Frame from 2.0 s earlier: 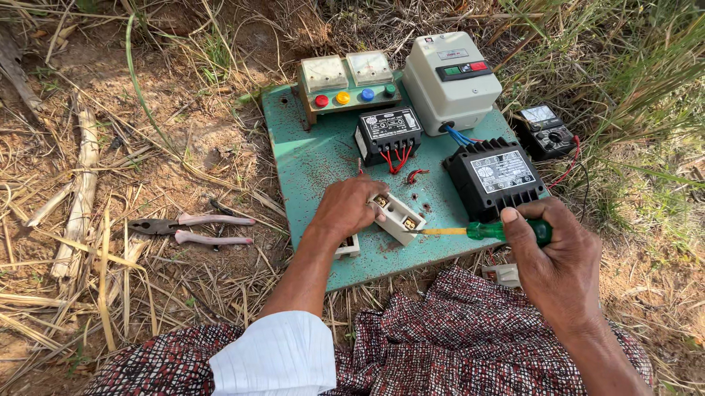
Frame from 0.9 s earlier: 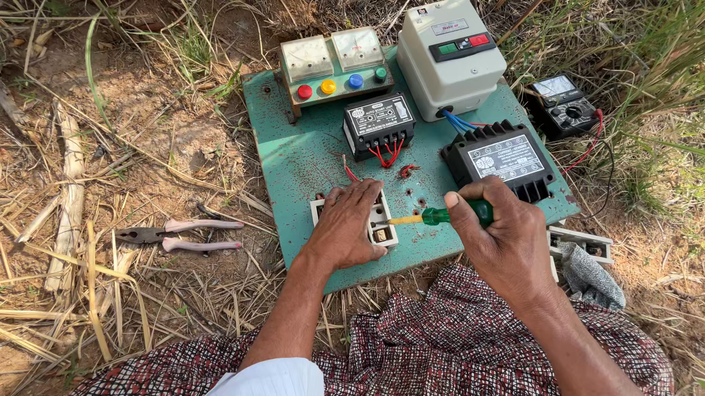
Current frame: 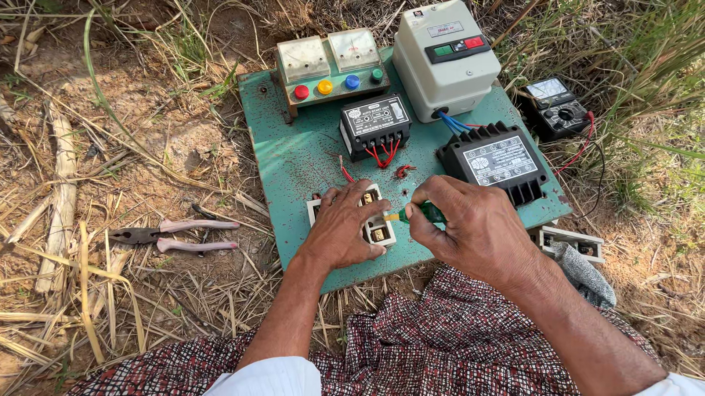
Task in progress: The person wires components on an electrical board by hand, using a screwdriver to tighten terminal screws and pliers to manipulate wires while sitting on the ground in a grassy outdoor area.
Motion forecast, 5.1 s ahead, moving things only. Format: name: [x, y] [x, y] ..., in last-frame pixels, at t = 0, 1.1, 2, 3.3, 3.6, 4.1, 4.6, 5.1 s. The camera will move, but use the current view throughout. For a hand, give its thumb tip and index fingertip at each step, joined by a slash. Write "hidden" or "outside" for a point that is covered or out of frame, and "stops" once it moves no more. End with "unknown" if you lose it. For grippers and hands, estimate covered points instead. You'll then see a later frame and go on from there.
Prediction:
green-handled screwdriver: [407, 216] [402, 222] [394, 217] [403, 182] [402, 185] [402, 191] [401, 196] [475, 255]
white ceramic fuse holder: [376, 217] [375, 217] [372, 217] [383, 222] [376, 229] [384, 234] [389, 223] [374, 214]
left hand: [380, 259]/[389, 206] [377, 258]/[388, 206] [376, 252]/[387, 204] [412, 205]/[408, 194] [400, 199]/[399, 167] [411, 209]/[407, 175] [397, 229]/[407, 182] [380, 279]/[370, 201]
right hand: [411, 213]/[423, 201] [411, 221]/[423, 210] [382, 215]/[396, 199] [365, 162]/[405, 171] [297, 135]/[339, 130] [309, 124]/[343, 126] [390, 207]/[398, 176] [474, 228]/[480, 235]

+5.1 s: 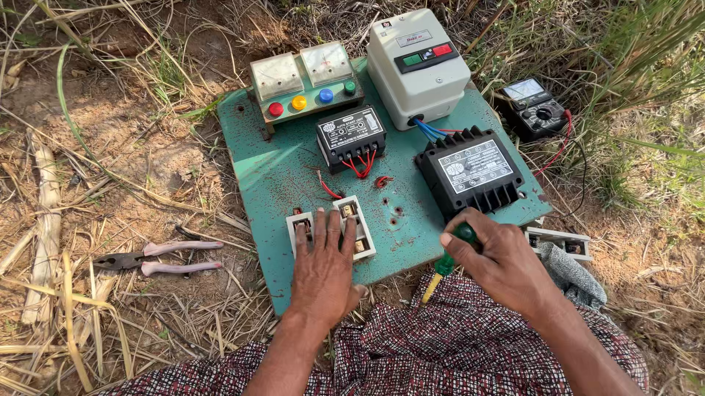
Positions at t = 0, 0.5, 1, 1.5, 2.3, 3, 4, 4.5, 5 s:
green-handled screwdriver: [445, 264] [468, 279] [476, 267] [608, 320] stops
white ceramic fuse holder: [354, 228] [357, 222] [390, 153] [347, 7] outside outside outside outside outside
teal electrical board with mounted components: [372, 188] [383, 185] [442, 152] [440, 21] outside outside outside outside outside
left hand: [364, 292]/[349, 215] [356, 280]/[367, 230] [385, 246]/[397, 153] [331, 93]/outside [314, 58]/outside [317, 56]/outside [318, 65]/outside [316, 63]/outside [315, 62]/outside
right hand: [447, 237]/[456, 243] [482, 250]/[481, 253] [461, 232]/[446, 233] [376, 76]/[341, 83] [360, 32]/[342, 51] [357, 34]/[343, 48] [357, 31]/[340, 46] [361, 32]/[343, 49] [354, 39]/[344, 52]

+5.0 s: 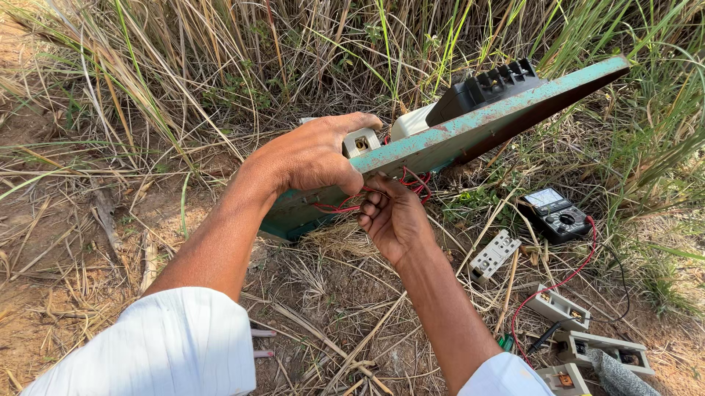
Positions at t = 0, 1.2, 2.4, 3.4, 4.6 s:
green-handled screwdriver: [506, 345] [506, 345] [515, 387] [402, 349] [520, 345]
white ceramic fuse holder: [360, 143] [398, 249] [386, 331] [395, 331] [395, 331]
teal electrical board with mounted components: [424, 148] [439, 237] [409, 294] stops
left hand: [345, 194]/[374, 120] [406, 341]/[403, 228] outside/[399, 335] [421, 374]/[405, 375] [510, 390]/[504, 387]
right hand: [378, 176]/[371, 185] [430, 285]/[419, 279] [524, 386]/[512, 391] [511, 366]/[498, 358] [623, 343]/[617, 342]

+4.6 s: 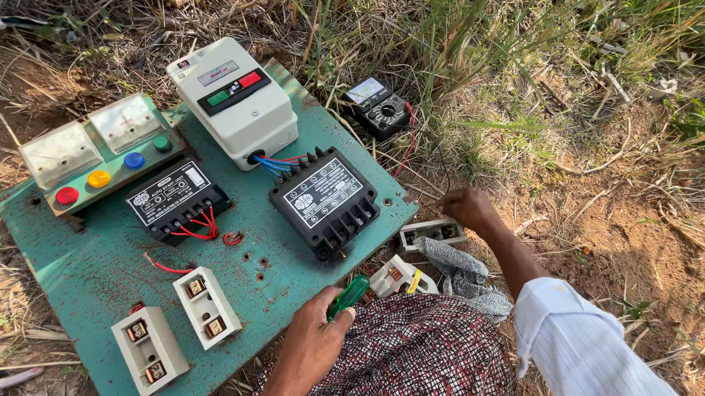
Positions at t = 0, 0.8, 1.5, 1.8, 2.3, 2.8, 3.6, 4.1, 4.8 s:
green-handled screwdriver: [336, 308] [316, 326] [193, 337] hidden hidden hidden [83, 355] [16, 381] [3, 389]
white ceramic fuse holder: [207, 307] [207, 307] [221, 313] [224, 313] [221, 319] [222, 318] [228, 314] stops
left hand: [352, 313]/[350, 305] [341, 317]/[337, 289] [231, 369]/[190, 280] [232, 372]/[191, 282] [229, 378]/[197, 284] [232, 370]/[201, 286] [234, 371]/[221, 289] [234, 368]/[217, 297] [236, 368]/[219, 298]
right hand: [443, 209]/[439, 208] [348, 241]/[343, 246] [218, 330]/[222, 290] [220, 319]/[235, 276] [234, 318]/[241, 268] [232, 319]/[237, 275] [210, 205]/[207, 245] [149, 208]/[171, 255] [136, 209]/[169, 264]

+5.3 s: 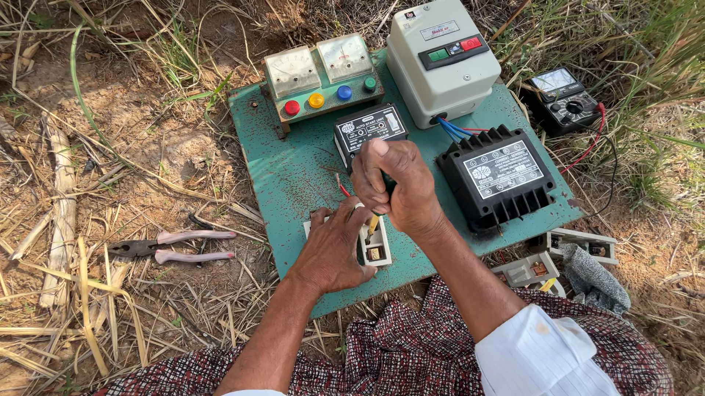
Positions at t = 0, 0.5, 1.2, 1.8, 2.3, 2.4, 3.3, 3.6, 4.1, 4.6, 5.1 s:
green-handled screwdriver: [379, 209] [387, 221] [385, 224] [383, 232] [384, 235] [383, 234] [372, 225] [358, 217] [372, 217] [366, 228] hidden
left hand: [369, 279]/[366, 211] [372, 276]/[363, 207] [371, 277]/[365, 204] [374, 276]/[361, 204] [375, 276]/[364, 204] [375, 275]/[364, 204] [374, 238]/[374, 228] [363, 238]/[361, 233] [360, 242]/[376, 221] [356, 244]/[369, 234] [360, 241]/[362, 239]
right hand: [390, 138]/[386, 187] [380, 193]/[390, 192] [389, 239]/[378, 202] [384, 242]/[368, 205] [385, 244]/[378, 205] [373, 244]/[366, 203] [373, 241]/[345, 202] [363, 236]/[344, 192] [358, 239]/[365, 198] [370, 187]/[372, 230] [355, 176]/[359, 216]

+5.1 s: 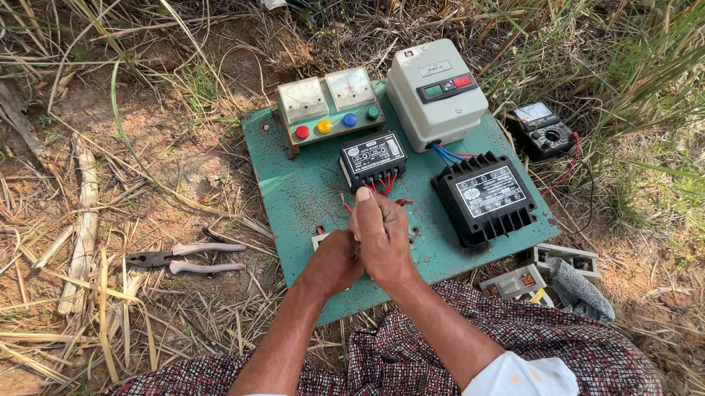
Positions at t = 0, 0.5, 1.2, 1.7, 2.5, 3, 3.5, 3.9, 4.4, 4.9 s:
green-handled screwdriver: hidden hidden [361, 220] [368, 221] [379, 234] [373, 233] [375, 241] [370, 233] [357, 224] [365, 230]
pink-handled pliers: [181, 259] [181, 259] [176, 266] [215, 171] [389, 168] [405, 193] [422, 221] [415, 208] [471, 218] [467, 222]
left hand: [364, 255]/[365, 254] [374, 251]/[368, 237] [371, 243]/[373, 242] [371, 241]/[377, 236] [372, 252]/[384, 250] [372, 248]/[378, 248] [373, 253]/[381, 247] [376, 244]/[377, 242] [379, 242]/[376, 243] [378, 246]/[379, 248]
right hand: [363, 192]/[365, 229] [311, 195]/[314, 206] [213, 274]/[205, 246] [250, 241]/[263, 216] [383, 218]/[389, 202] [434, 230]/[426, 179] [477, 253]/[441, 187] [460, 254]/[436, 192] [468, 256]/[479, 215] [465, 264]/[471, 220]

